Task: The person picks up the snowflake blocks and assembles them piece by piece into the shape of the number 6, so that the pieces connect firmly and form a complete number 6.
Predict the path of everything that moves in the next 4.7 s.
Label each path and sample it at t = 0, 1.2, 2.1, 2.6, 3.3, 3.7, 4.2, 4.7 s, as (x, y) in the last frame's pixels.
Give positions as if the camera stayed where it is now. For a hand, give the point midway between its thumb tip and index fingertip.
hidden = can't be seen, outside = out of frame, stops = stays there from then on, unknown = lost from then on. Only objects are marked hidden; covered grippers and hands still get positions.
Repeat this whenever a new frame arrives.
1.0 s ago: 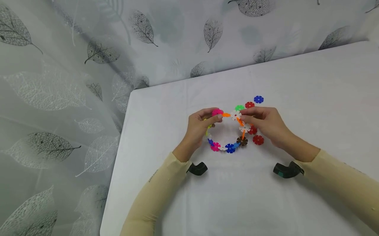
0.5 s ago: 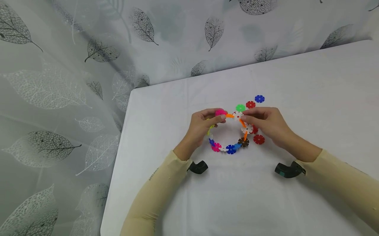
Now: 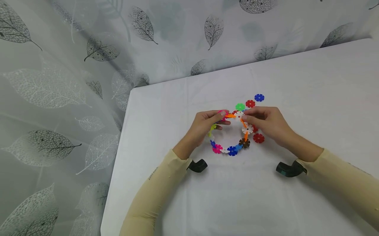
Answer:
multicolored snowflake block ring: (230, 134) (231, 136) (233, 141) (232, 141) (228, 136) (231, 135) (234, 136) (236, 133)
red snowflake block: (259, 138) (259, 138) (259, 138) (259, 138) (258, 139) (258, 137) (260, 140) (266, 123)
left hand: (229, 114) (233, 118) (236, 124) (227, 131) (222, 121) (222, 125) (223, 126) (223, 122)
right hand: (245, 116) (243, 117) (244, 124) (257, 120) (259, 138) (260, 140) (261, 141) (266, 122)

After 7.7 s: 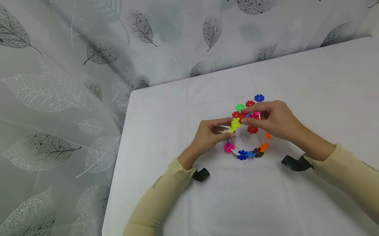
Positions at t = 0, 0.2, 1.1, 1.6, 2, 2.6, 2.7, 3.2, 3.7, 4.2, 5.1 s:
red snowflake block: (242, 117) (241, 118) (230, 121) (232, 122) (233, 123) (235, 124) (235, 124) (236, 123) (235, 123) (234, 122) hidden
pink snowflake block: (256, 111) (256, 111) (256, 111) (256, 111) (256, 110) (250, 112) (249, 110) (243, 111) (238, 113) (238, 115) (236, 118)
right hand: (245, 117) (243, 118) (273, 82) (261, 108) (259, 111) (254, 108) (252, 106) (247, 107) (245, 110) (244, 112) (243, 115)

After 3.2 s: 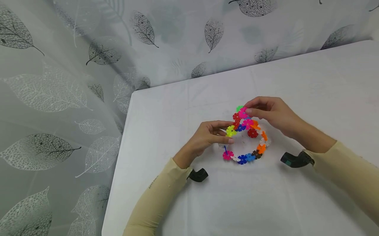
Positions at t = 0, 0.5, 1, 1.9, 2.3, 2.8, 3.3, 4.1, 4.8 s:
red snowflake block: (236, 125) (236, 125) (235, 123) hidden hidden (228, 124) stops
pink snowflake block: (243, 113) (239, 115) (239, 116) (236, 119) (232, 117) (230, 117) stops
left hand: (235, 132) (235, 132) (237, 127) (237, 124) (232, 119) (229, 120) (228, 120) stops
right hand: (248, 109) (246, 111) (244, 114) (244, 116) (265, 88) (274, 87) (259, 122) (256, 134) (258, 135)

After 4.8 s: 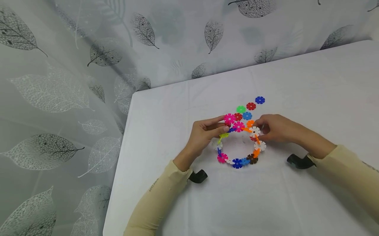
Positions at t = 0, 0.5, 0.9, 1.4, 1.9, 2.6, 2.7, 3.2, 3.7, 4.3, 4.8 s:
multicolored snowflake block ring: (239, 144) (234, 141) (228, 135) (229, 133) (233, 132) (234, 132) (234, 132) (234, 132) (235, 132) (232, 135) (230, 142)
red snowflake block: (228, 125) (222, 121) (214, 116) (216, 114) (222, 116) (225, 118) (226, 119) (225, 117) (225, 118) hidden hidden
pink snowflake block: (230, 119) (224, 116) (215, 111) (216, 108) (225, 110) (228, 112) (228, 113) (228, 111) (228, 112) (216, 111) (212, 116)
red snowflake block: (253, 138) (256, 136) (255, 137) (255, 113) (238, 99) (235, 103) (235, 103) (233, 102) (233, 103) (217, 102) (214, 108)
left hand: (229, 123) (222, 119) (215, 113) (216, 112) (224, 113) (228, 116) (229, 116) (227, 115) (228, 113) (219, 111) (218, 119)
right hand: (258, 135) (259, 137) (257, 138) (256, 112) (241, 98) (236, 101) (235, 102) (236, 100) (235, 103) (254, 76) (274, 72)

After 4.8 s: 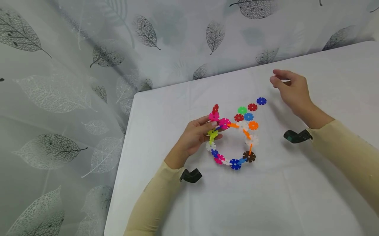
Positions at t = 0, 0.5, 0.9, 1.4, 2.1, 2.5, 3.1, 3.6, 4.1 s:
multicolored snowflake block ring: (232, 143) (231, 147) (232, 150) stops
pink snowflake block: (214, 117) (215, 122) (219, 125) (221, 126) (221, 125) (222, 126) (221, 124) (220, 125) hidden
red snowflake block: (216, 109) (217, 115) (221, 117) (225, 118) (223, 118) (225, 118) (225, 119) (223, 121) hidden
dark blue snowflake block: (262, 101) (262, 101) (262, 100) (256, 104) (235, 108) (230, 108) (228, 112) stops
left hand: (219, 120) (222, 128) (225, 129) (228, 131) (226, 124) (226, 125) (227, 123) (227, 123) (225, 117)
right hand: (275, 72) (268, 97) (265, 101) (260, 103) (237, 107) (233, 106) (231, 110) (231, 113) (235, 102)

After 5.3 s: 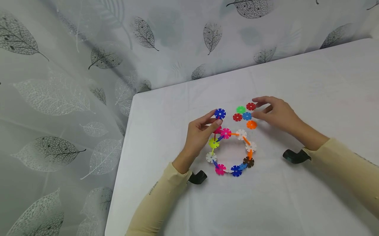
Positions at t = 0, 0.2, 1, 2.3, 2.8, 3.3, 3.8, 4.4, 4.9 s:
multicolored snowflake block ring: (231, 151) (231, 151) (231, 152) (234, 154) (234, 154) (235, 154) (234, 154) (238, 159) (239, 160)
red snowflake block: (216, 136) (215, 136) (215, 137) (218, 138) (218, 138) (219, 138) (218, 138) (223, 143) (222, 144)
pink snowflake block: (217, 130) (218, 130) (218, 131) (220, 131) (220, 132) (221, 131) (221, 131) (223, 135) (222, 136)
orange snowflake block: (252, 125) (250, 124) (245, 121) (231, 110) (231, 110) (232, 110) (231, 111) (230, 115) (228, 115)
right hand: (254, 108) (253, 121) (248, 120) (235, 109) (236, 109) (237, 106) (236, 108) (234, 111) (252, 88)

